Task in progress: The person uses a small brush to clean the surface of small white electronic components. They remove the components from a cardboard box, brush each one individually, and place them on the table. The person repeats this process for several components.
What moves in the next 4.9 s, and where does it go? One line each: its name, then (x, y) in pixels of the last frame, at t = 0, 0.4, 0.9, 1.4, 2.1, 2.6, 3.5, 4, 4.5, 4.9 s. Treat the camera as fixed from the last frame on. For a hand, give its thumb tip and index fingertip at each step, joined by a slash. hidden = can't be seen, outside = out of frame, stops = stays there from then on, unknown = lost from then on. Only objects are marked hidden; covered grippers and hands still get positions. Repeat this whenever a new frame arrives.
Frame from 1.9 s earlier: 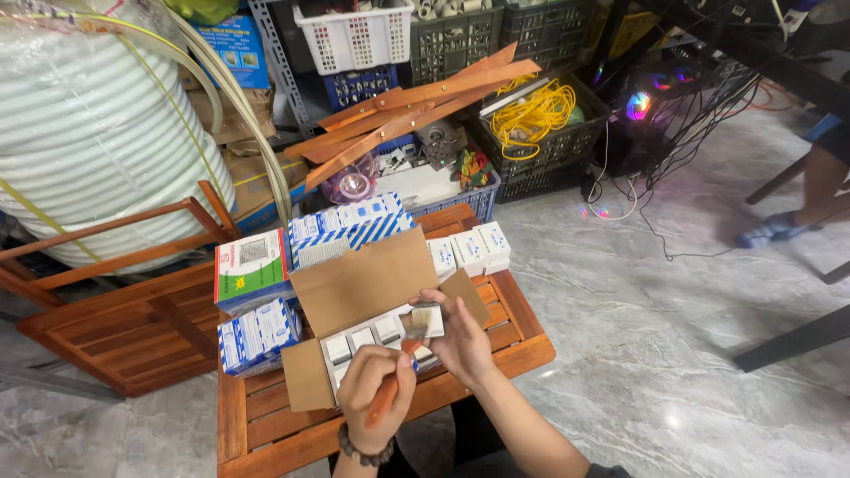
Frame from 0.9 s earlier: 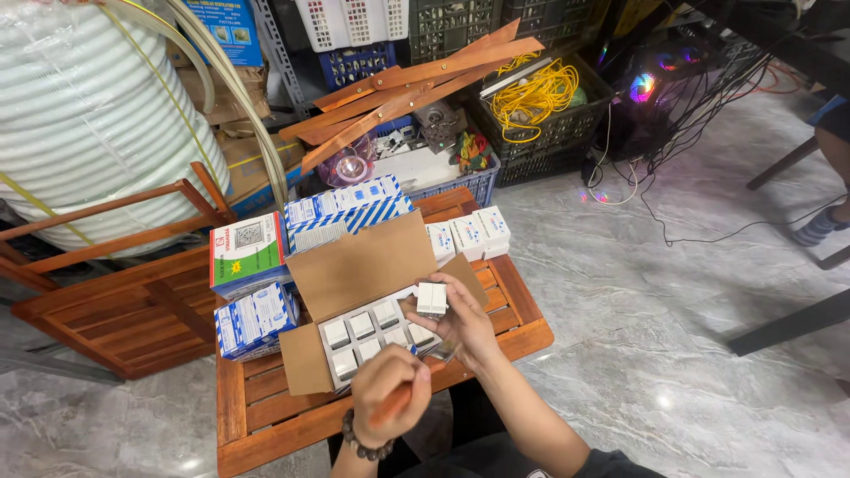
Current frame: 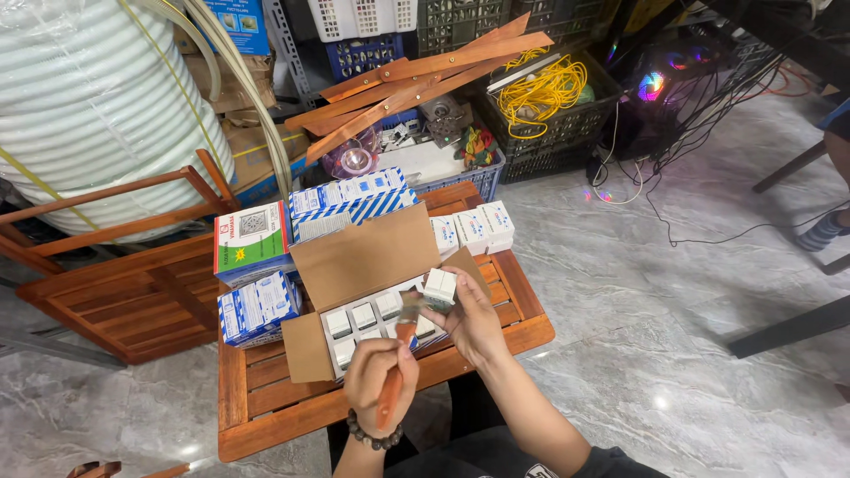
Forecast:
small wooden-handled paintbrush: (400, 356) (426, 374) (388, 367) (376, 374) (393, 381) (401, 379) (369, 334) (353, 358) (340, 365) (373, 382)
white switch module with green back: (440, 288) (442, 288) (450, 297) (435, 312) (434, 309) (429, 315) (446, 334) (432, 348) (423, 327) (415, 320)
left hand: (404, 346)/(402, 358) (435, 362)/(432, 376) (385, 362)/(392, 372) (375, 365)/(375, 383) (401, 364)/(400, 377) (410, 369)/(405, 383) (342, 314)/(373, 331) (342, 346)/(368, 364) (339, 339)/(352, 373) (390, 358)/(389, 380)
right hand: (458, 278)/(441, 274) (460, 277)/(441, 271) (459, 278)/(435, 272) (437, 287)/(416, 298) (456, 285)/(420, 296) (467, 292)/(417, 298) (446, 300)/(430, 314) (422, 321)/(404, 334) (435, 307)/(408, 303) (431, 309)/(409, 288)

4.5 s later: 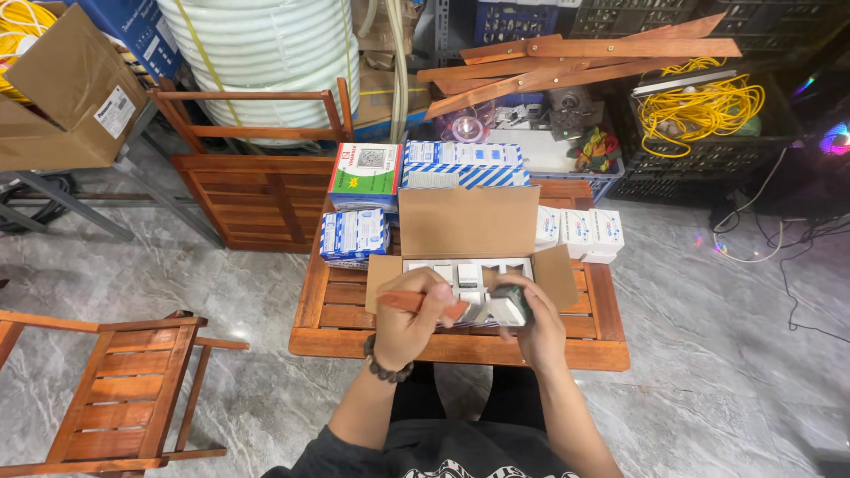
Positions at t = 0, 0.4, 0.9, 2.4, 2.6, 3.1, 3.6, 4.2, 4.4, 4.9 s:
small wooden-handled paintbrush: (438, 307) (463, 333) (479, 339) (456, 314) (460, 331) (456, 323) (445, 314) (433, 301) (432, 296) (454, 319)
left hand: (446, 284)/(445, 318) (489, 318)/(477, 338) (491, 323)/(482, 343) (474, 290)/(460, 318) (486, 308)/(468, 342) (467, 299)/(461, 329) (447, 287)/(447, 329) (432, 272)/(437, 302) (439, 266)/(437, 295) (462, 296)/(458, 320)
right hand: (527, 290)/(500, 277) (523, 290)/(507, 263) (543, 286)/(502, 262) (511, 312)/(503, 269) (514, 313)/(518, 266) (493, 332)/(523, 269) (496, 324)/(522, 269) (486, 330)/(482, 293) (483, 324)/(486, 284) (490, 317)/(504, 288)

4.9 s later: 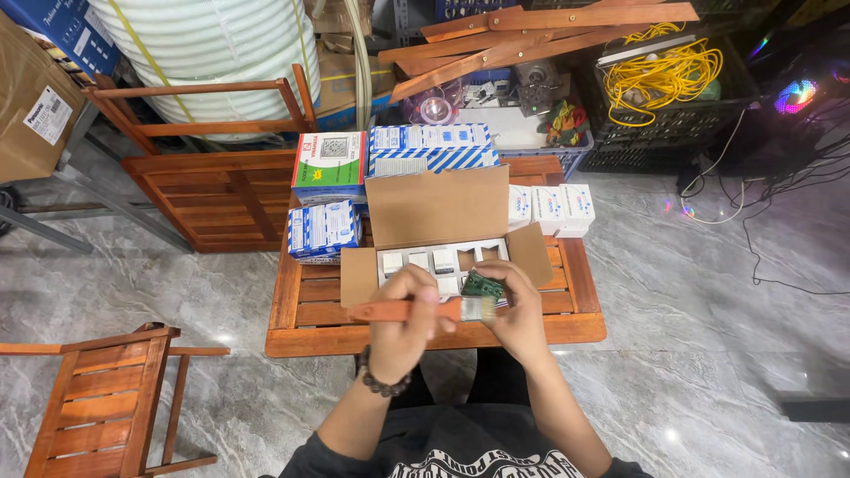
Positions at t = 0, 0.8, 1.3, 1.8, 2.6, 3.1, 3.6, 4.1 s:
small wooden-handled paintbrush: (425, 309) (428, 312) (400, 305) (442, 330) (430, 334) (452, 342) (455, 343) (459, 345)
left hand: (431, 286)/(430, 310) (465, 286)/(428, 315) (410, 269)/(403, 305) (465, 299)/(444, 332) (447, 299)/(429, 339) (474, 318)/(453, 350) (482, 323)/(456, 348) (486, 327)/(457, 350)

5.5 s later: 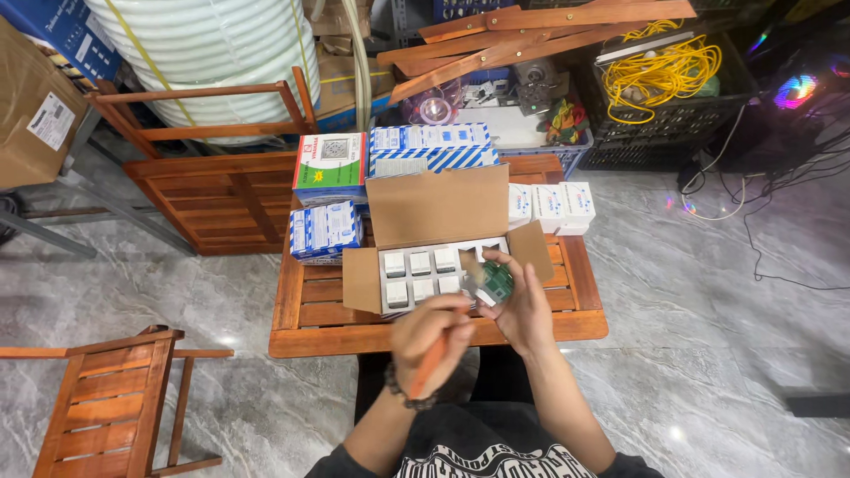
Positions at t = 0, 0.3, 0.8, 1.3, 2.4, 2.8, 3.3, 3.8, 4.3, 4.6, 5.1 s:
small wooden-handled paintbrush: (446, 332) (450, 333) (445, 335) (431, 340) (406, 311) (425, 320) (441, 322) (396, 313) (393, 297) (395, 315) (390, 317)
white switch module with green back: (493, 283) (491, 282) (491, 283) (490, 285) (495, 291) (503, 304) (502, 305) (495, 300) (474, 303) (468, 303) (468, 302)
left hand: (469, 324)/(464, 319) (470, 317)/(468, 324) (461, 319)/(457, 329) (436, 327)/(452, 337) (404, 286)/(420, 307) (436, 297)/(438, 329) (453, 298)/(447, 326) (404, 282)/(417, 313) (400, 266)/(416, 287) (401, 284)/(415, 320) (397, 283)/(410, 315)
right hand: (524, 262)/(484, 256) (525, 264)/(483, 257) (524, 266)/(486, 258) (485, 282)/(484, 260) (501, 282)/(483, 276) (515, 285)/(492, 291) (513, 291)/(491, 295) (511, 296)/(486, 280) (462, 330)/(472, 277) (456, 332)/(466, 278) (455, 329)/(465, 279)

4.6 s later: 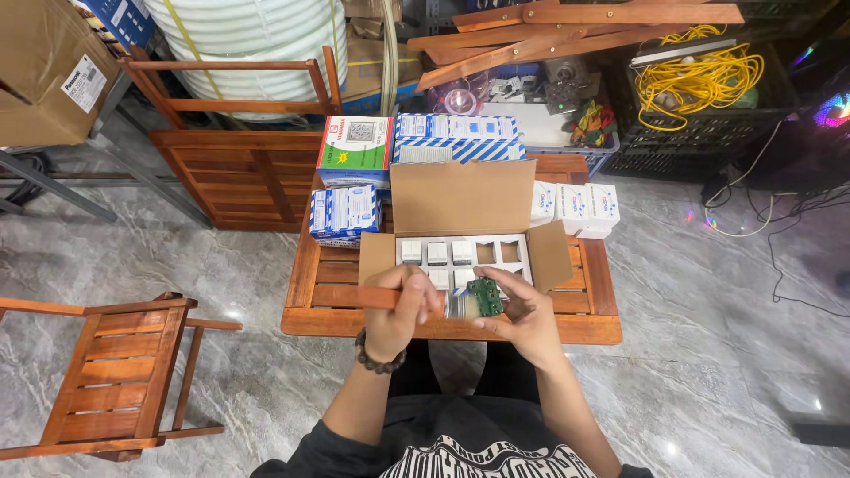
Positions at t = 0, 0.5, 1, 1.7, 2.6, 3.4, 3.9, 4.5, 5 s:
small wooden-handled paintbrush: (414, 300) (409, 302) (398, 307) (440, 318) (440, 335) (440, 305) (442, 303) (426, 307) (456, 287)
white switch module with green back: (485, 296) (486, 295) (485, 282) (481, 282) (483, 281) (498, 253) (499, 252) (521, 243) (502, 270)
left hand: (423, 270)/(434, 307) (419, 268)/(429, 302) (407, 285)/(413, 308) (436, 291)/(437, 312) (443, 323)/(452, 330) (457, 284)/(474, 291) (451, 293)/(461, 310) (441, 280)/(463, 253) (502, 291)/(488, 246)
right hand: (471, 323)/(485, 271) (471, 321)/(485, 271) (472, 302)/(485, 258) (475, 288)/(477, 264) (480, 284)/(477, 268) (527, 239)/(491, 230) (529, 246)/(499, 231) (538, 246)/(515, 216) (526, 268)/(502, 236)

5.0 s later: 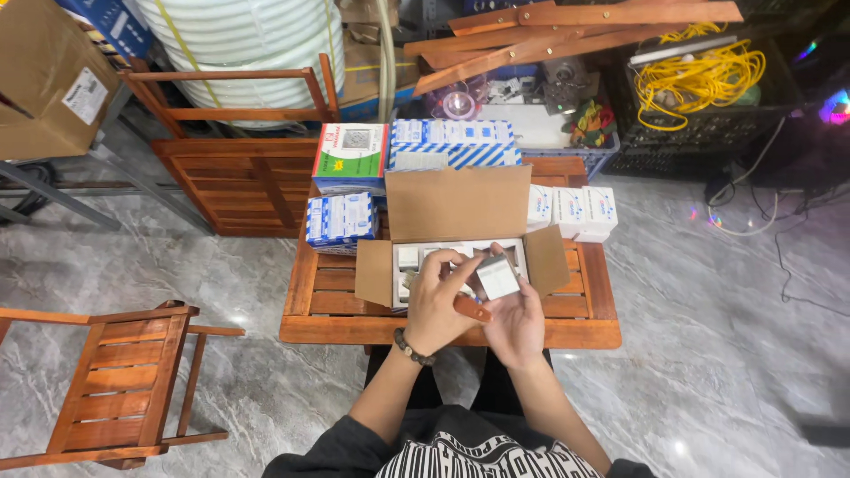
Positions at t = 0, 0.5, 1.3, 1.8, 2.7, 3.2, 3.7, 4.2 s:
small wooden-handled paintbrush: (449, 296) (467, 294) (464, 302) (463, 305) stops
white switch module with green back: (497, 278) (512, 281) (511, 285) (514, 292) (506, 287) (508, 290) stops
left hand: (497, 300)/(481, 255) (511, 301)/(502, 257) (505, 304)/(500, 263) (507, 310)/(503, 268) (496, 307)/(494, 266) (496, 312)/(494, 267) (499, 313)/(496, 265) (499, 318)/(499, 271)
right hand: (521, 276)/(497, 243) (527, 299)/(527, 258) (498, 301)/(515, 257) (526, 275)/(512, 267) (483, 301)/(495, 261) (490, 299)/(502, 263) (507, 293)/(507, 264) (517, 282)/(506, 274)

